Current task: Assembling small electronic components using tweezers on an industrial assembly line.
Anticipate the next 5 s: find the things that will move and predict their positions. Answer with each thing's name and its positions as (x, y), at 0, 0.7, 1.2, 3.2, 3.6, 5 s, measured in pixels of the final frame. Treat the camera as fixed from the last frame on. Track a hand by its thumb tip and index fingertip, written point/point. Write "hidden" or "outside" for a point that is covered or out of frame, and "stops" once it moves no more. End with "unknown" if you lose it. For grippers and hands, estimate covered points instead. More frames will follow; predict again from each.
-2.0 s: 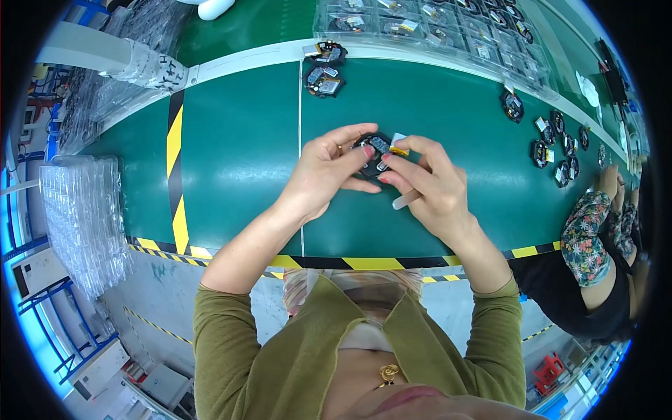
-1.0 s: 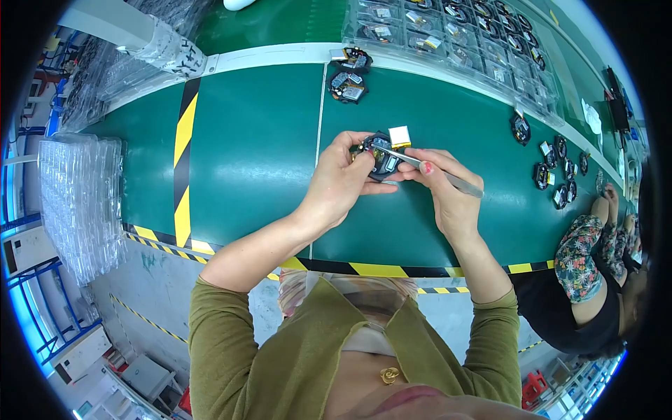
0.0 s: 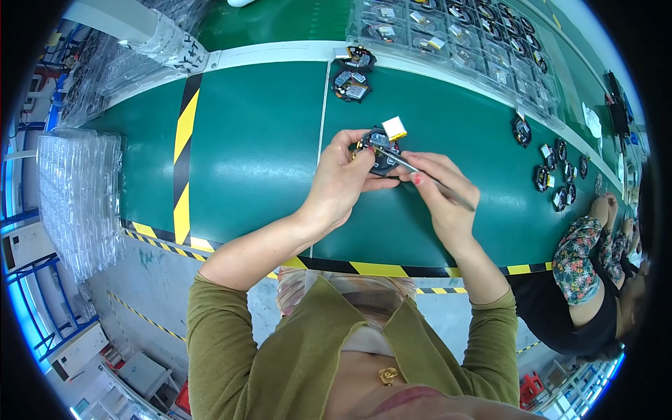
metal tweezers: (424, 176) (432, 165) (432, 166) hidden hidden (442, 161)
black watch case with battery: (378, 151) (382, 152) (386, 156) (388, 156) (386, 155) (395, 162)
left hand: (370, 148)/(374, 139) (372, 148)/(378, 136) (376, 154)/(379, 138) (377, 155)/(383, 140) (377, 154)/(382, 139) (380, 152)/(395, 136)
right hand: (414, 178)/(410, 161) (432, 163)/(421, 149) (434, 160)/(423, 149) unknown

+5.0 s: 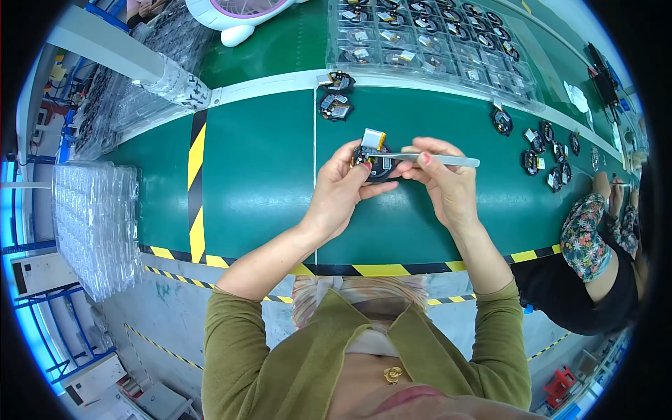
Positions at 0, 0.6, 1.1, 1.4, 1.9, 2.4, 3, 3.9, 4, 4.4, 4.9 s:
metal tweezers: (422, 159) (451, 154) (396, 198) (394, 196) (452, 151) (487, 121) (412, 137) (429, 153) (435, 153) (426, 156) (415, 168)
black watch case with battery: (375, 163) (376, 161) (381, 151) (387, 155) (388, 162) (490, 115) (522, 128) stops
black watch case with battery: (335, 107) (335, 107) (335, 107) (335, 107) (335, 107) (333, 105) (384, 144) (394, 154) (394, 152) (389, 156) (380, 163)
left hand: (366, 159)/(378, 144) (367, 150)/(382, 144) (355, 137)/(377, 128) (368, 147)/(387, 138) (373, 154)/(382, 145) (332, 104)/(306, 82) (373, 140)/(375, 126) (379, 168)/(387, 138) (374, 168)/(381, 157) (386, 161)/(378, 151) (375, 162)/(368, 156)
right hand: (424, 155)/(413, 144) (421, 151)/(423, 130) (391, 185)/(368, 192) (390, 183)/(371, 196) (385, 184)/(391, 166) (483, 127)/(495, 128) (395, 148)/(389, 130) (409, 158)/(401, 140) (413, 158)/(405, 139) (408, 162)/(400, 143) (395, 175)/(392, 154)

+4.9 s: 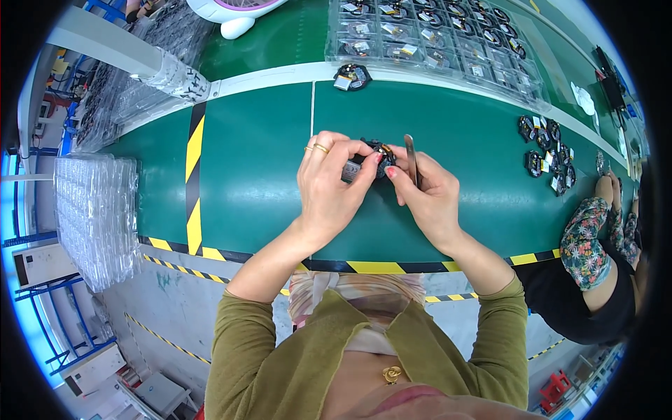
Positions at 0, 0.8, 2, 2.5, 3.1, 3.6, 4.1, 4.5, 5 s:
metal tweezers: (413, 166) (421, 172) (382, 209) (399, 217) (472, 157) (414, 163) (410, 168) (415, 161) (415, 157)
black watch case with battery: (377, 160) (377, 163) (378, 161) (379, 163) (368, 152) (369, 155) (363, 151) (368, 155) (369, 154)
left hand: (372, 158)/(363, 152) (369, 163)/(363, 161) (365, 161)/(377, 137) (366, 166)/(375, 142) (355, 152)/(362, 138) (362, 155)/(373, 140) (356, 150)/(368, 138) (361, 153)/(372, 139) (363, 153)/(372, 138)
right hand: (391, 172)/(389, 150) (394, 180)/(391, 154) (381, 203)/(373, 177) (389, 187)/(386, 176) (483, 126)/(446, 120) (409, 159)/(396, 149) (406, 167)/(397, 156) (412, 160)/(401, 148) (413, 156)/(404, 146)

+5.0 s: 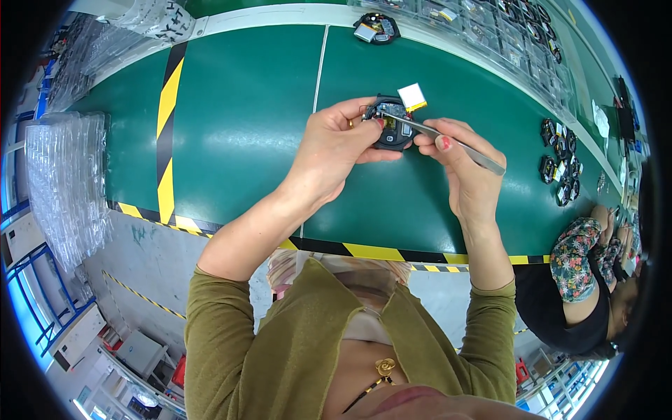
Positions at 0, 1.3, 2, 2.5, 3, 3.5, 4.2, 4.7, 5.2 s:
metal tweezers: (445, 140) (445, 143) (443, 139) (447, 137) (444, 139) (452, 138) (393, 180) (417, 133) (482, 131)
black watch case with battery: (391, 124) (385, 115) (385, 117) (387, 120) (387, 118) (390, 124) (387, 113) (374, 104) (537, 128)
left hand: (383, 120)/(394, 103) (381, 120)/(390, 96) (383, 119)/(394, 99) (386, 123)/(397, 103) (384, 121)/(396, 101) (387, 127)/(399, 105) (373, 101)/(391, 100) (372, 92)/(384, 95) (373, 30)/(343, 25)
right hand: (444, 138)/(434, 123) (447, 136)/(433, 122) (448, 134)/(434, 120) (450, 133)/(436, 117) (450, 132)/(435, 118) (454, 132)/(443, 117) (387, 174)/(376, 176) (406, 150)/(409, 141) (474, 133)/(483, 120)

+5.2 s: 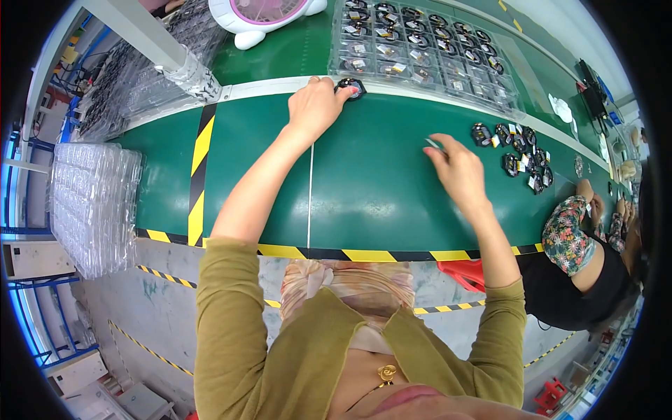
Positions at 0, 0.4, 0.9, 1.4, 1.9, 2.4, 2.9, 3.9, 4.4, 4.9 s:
metal tweezers: (438, 147) (410, 140) (407, 164) (412, 172) (411, 176) (397, 180) hidden (402, 160) (398, 169) (400, 157)
black watch case with battery: (350, 89) (383, 140) (373, 161) (371, 164) (371, 165) (364, 154) (376, 163) (361, 157) stops
left hand: (348, 92)/(328, 92) (371, 140)/(377, 124) (367, 154)/(364, 147) (366, 166)/(362, 161) (368, 167)/(362, 163) (357, 155)/(361, 145) (366, 165)/(373, 146) (357, 154)/(367, 144) (353, 155)/(361, 145) (357, 155)/(367, 145)
right hand: (431, 150)/(436, 139) (395, 138)/(391, 125) (385, 161)/(378, 150) (385, 170)/(380, 155) (385, 173)/(383, 177) (381, 180)/(380, 155) (389, 166)/(393, 153) (396, 160)/(388, 148) (389, 170)/(384, 158) (399, 158)/(390, 148)

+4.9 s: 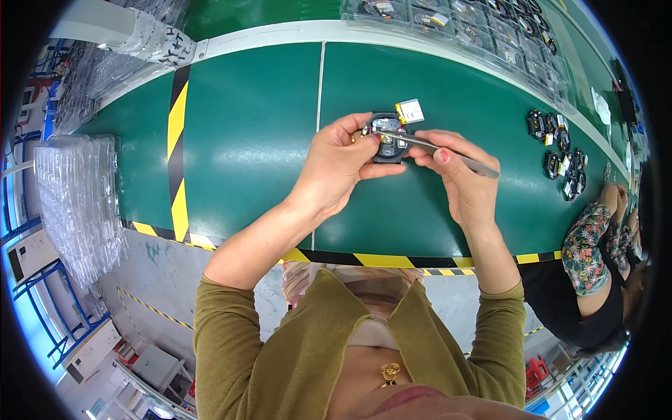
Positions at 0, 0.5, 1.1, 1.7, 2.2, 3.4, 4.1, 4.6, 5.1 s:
metal tweezers: (441, 151) (444, 151) (451, 151) (399, 190) (407, 178) (544, 181) hidden hidden hidden
black watch case with battery: (386, 138) (391, 140) (394, 144) (386, 133) (389, 129) (494, 121) (506, 125) (515, 128) (515, 128)
left hand: (380, 136)/(393, 121) (384, 141)/(393, 121) (384, 147)/(395, 125) (376, 121)/(392, 116) (380, 115)/(389, 108) (491, 143)/(496, 128) outside outside outside
right hand: (439, 152)/(428, 135) (446, 147)/(434, 135) (452, 144)/(440, 134) (394, 186)/(385, 187) (399, 172)/(396, 179) (548, 176)/(542, 159) outside outside outside

